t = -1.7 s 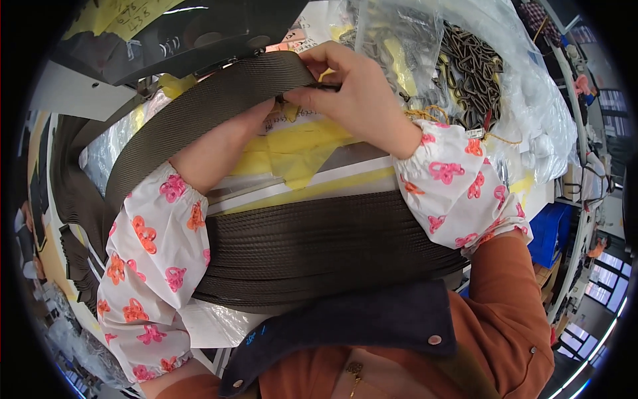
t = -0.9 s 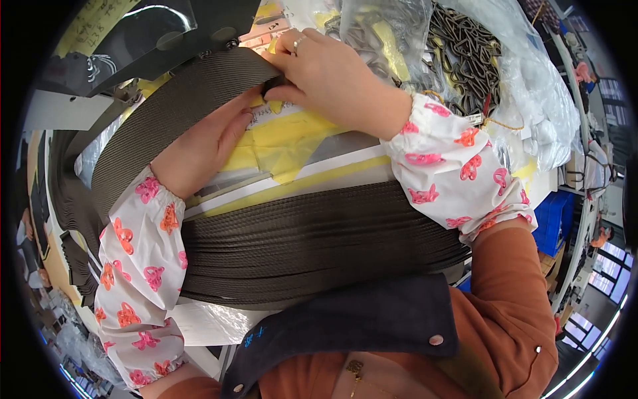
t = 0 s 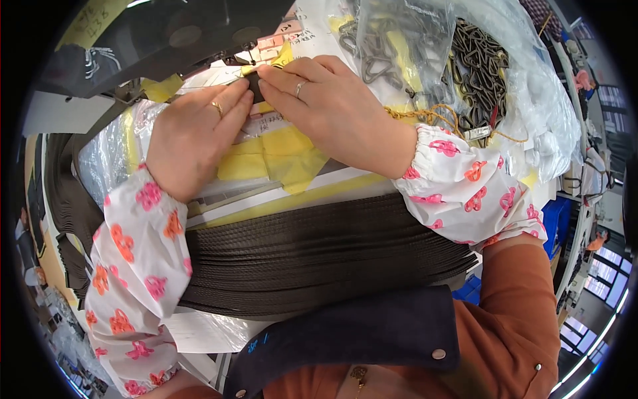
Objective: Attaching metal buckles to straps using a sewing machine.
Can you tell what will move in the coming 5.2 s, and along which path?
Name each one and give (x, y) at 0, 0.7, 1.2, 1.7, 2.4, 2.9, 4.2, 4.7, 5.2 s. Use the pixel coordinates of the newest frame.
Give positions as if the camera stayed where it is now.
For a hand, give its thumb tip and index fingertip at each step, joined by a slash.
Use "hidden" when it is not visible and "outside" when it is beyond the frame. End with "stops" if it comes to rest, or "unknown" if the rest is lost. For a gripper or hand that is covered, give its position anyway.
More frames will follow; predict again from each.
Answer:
dark olive webbing strap: (125, 104) (143, 109) (137, 115) (139, 110) (139, 95) (148, 96) (152, 91) (210, 76) (168, 117)
left hand: (230, 123)/(246, 93) (242, 117)/(257, 93) (236, 105)/(247, 87) (236, 101)/(242, 86) (222, 83)/(241, 67) (225, 93)/(241, 74) (222, 93)/(234, 77) (113, 95)/(116, 83) (112, 138)/(104, 145)
right hand: (293, 112)/(273, 86) (301, 107)/(282, 90) (299, 103)/(280, 91) (301, 95)/(287, 88) (308, 72)/(280, 60) (302, 77)/(280, 68) (295, 72)/(276, 66) (289, 70)/(272, 64) (300, 91)/(290, 85)

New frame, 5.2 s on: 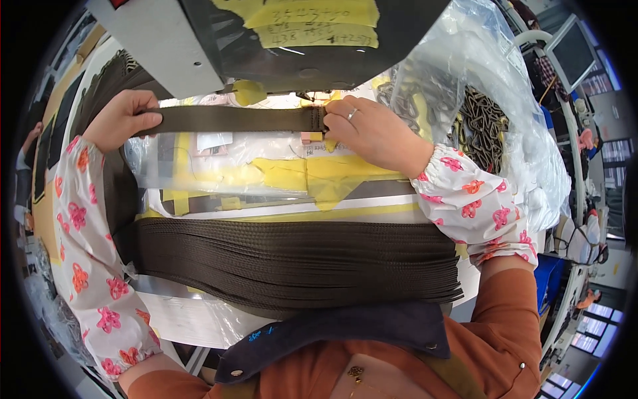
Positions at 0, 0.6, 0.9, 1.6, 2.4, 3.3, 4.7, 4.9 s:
dark olive webbing strap: (224, 119) (148, 108) hidden hidden hidden hidden hidden hidden
dark olive webbing strap: hidden hidden (292, 224) (219, 124) (185, 141) (189, 134) (178, 154) (177, 152)
metal snap hook buckle: hidden hidden hidden hidden hidden (331, 149) (319, 156) (320, 157)
left hand: (161, 119)/(151, 122) (102, 118)/(97, 115) (124, 121)/(123, 98) (287, 208)/(306, 172) (314, 165)/(306, 161) (307, 148)/(297, 140) (313, 137)/(302, 142) (313, 134)/(303, 144)
right hand: (339, 130)/(333, 123) (219, 146)/(216, 134) (340, 230)/(346, 214) (341, 223)/(344, 207) (492, 125)/(495, 119) (316, 149)/(324, 136) (326, 130)/(330, 141) (328, 129)/(330, 140)

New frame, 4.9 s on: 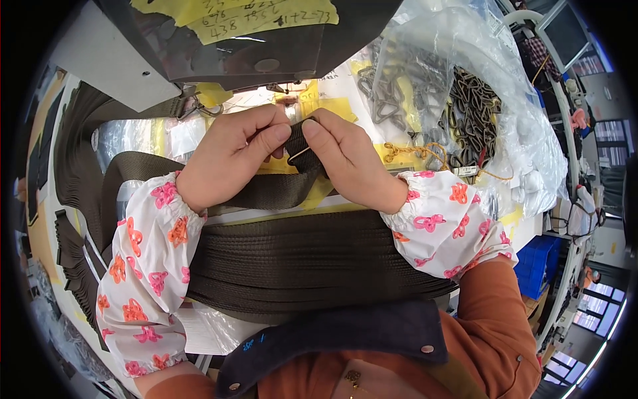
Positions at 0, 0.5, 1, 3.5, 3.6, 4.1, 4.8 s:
dark olive webbing strap: (150, 167) (214, 137) (206, 118) (174, 106) (174, 104) (280, 103) (273, 85)
metal snap hook buckle: (300, 155) (354, 154) (335, 129) hidden hidden hidden hidden
left hand: (290, 131)/(280, 143) (293, 161)/(299, 145) (273, 139)/(290, 118) (263, 126)/(275, 110) (259, 120)/(272, 107) (249, 115)/(269, 101) (243, 107)/(262, 92)
right hand: (306, 124)/(310, 135) (328, 89)/(311, 111) (307, 125)/(320, 84) (314, 126)/(308, 118) (315, 124)/(308, 116) (312, 122)/(302, 109) (307, 115)/(291, 101)

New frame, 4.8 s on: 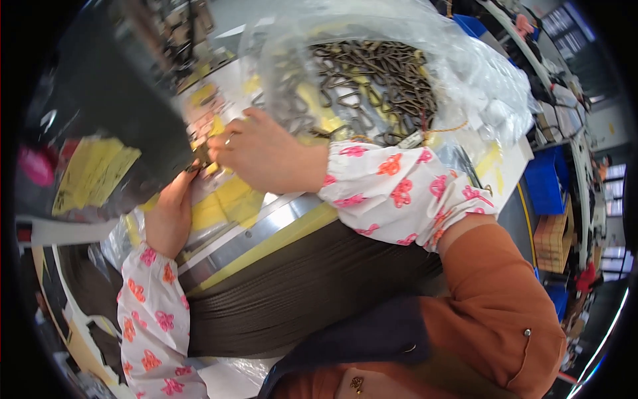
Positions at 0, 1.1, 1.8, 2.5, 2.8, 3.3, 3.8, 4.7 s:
dark olive webbing strap: (200, 156) (207, 175) (176, 179) (147, 200) (111, 223) hidden hidden hidden
dark olive webbing strap: hidden hidden hidden hidden hidden (255, 258) (205, 247) (145, 250)
left hand: (187, 185)/(196, 165) (197, 197)/(202, 186) (132, 206)/(132, 201) (115, 217)/(108, 222) (82, 240)/(78, 236) (218, 272)/(214, 270) (183, 252)/(175, 219) (246, 217)/(240, 217)
right hand: (240, 166)/(222, 161) (249, 172)/(237, 170) (234, 159)/(221, 157) (239, 182)/(234, 171) (160, 221)/(160, 218) (292, 244)/(294, 231) (258, 256)/(260, 239) (326, 82)/(335, 69)

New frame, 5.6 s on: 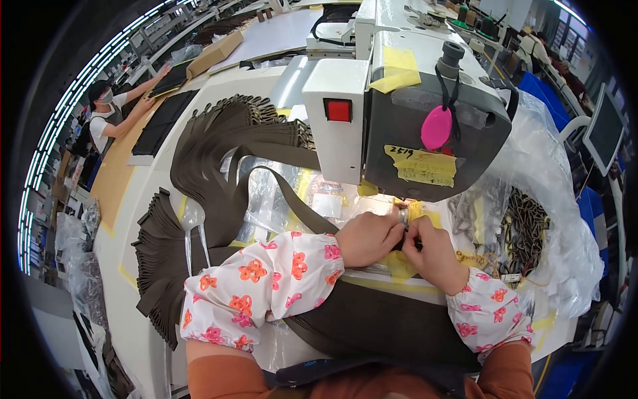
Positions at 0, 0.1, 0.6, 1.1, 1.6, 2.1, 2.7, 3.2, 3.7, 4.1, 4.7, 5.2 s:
dark olive webbing strap: (299, 207) (305, 211) (312, 208) (307, 214) (312, 211) (306, 210) (314, 210) (348, 214) (349, 194) (349, 193) (349, 196) (329, 187)
metal snap hook buckle: (416, 242) (415, 248) (408, 258) (414, 263) (410, 259) (409, 263) (411, 260) (423, 256) (428, 244) (432, 215) (424, 218) hidden
left hand: (400, 236)/(393, 236) (402, 229)/(399, 226) (400, 242)/(401, 227) (390, 233)/(397, 215) (394, 230)/(392, 225) (392, 231)/(390, 228) (396, 219)/(391, 219) (413, 286)/(421, 272) (392, 224)/(402, 214) (381, 230)/(399, 216) (385, 231)/(397, 216) (374, 242)/(391, 225)
right hand: (405, 239)/(413, 231) (401, 243)/(410, 236) (401, 226)/(396, 236) (406, 224)/(395, 240) (410, 221)/(402, 235) (405, 228)/(398, 235) (407, 224)/(407, 228) (418, 207)/(406, 217) (425, 203)/(409, 214) (413, 223)/(418, 197) (409, 223)/(413, 202) (408, 232)/(404, 218)

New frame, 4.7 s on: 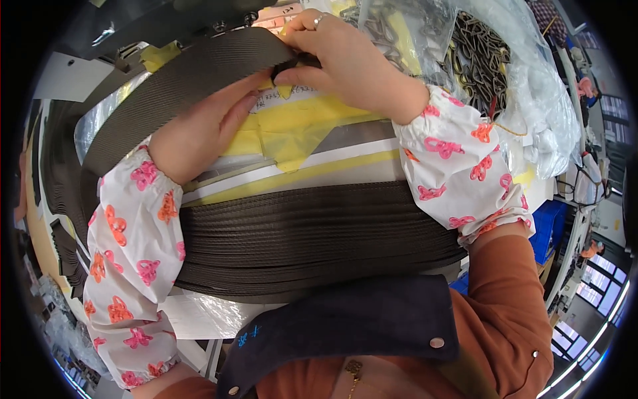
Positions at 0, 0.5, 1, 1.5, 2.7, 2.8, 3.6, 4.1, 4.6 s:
dark olive webbing strap: (174, 85) (133, 96) (122, 76) (141, 90) (234, 54) (233, 50) (252, 58) (149, 86) (149, 82)
left hand: (250, 102)/(263, 73) (235, 126)/(250, 90) (233, 94)/(250, 70) (236, 99)/(249, 77) (205, 82)/(222, 63) (204, 80)/(222, 61) (212, 89)/(231, 69) (234, 99)/(243, 88) (218, 89)/(234, 76)
right hand: (286, 75)/(281, 44) (283, 88)/(267, 71) (293, 92)/(272, 70) (299, 87)/(279, 70) (269, 76)/(269, 72) (270, 72)/(269, 68) (297, 73)/(273, 57) (303, 85)/(278, 68) (299, 71)/(275, 58)

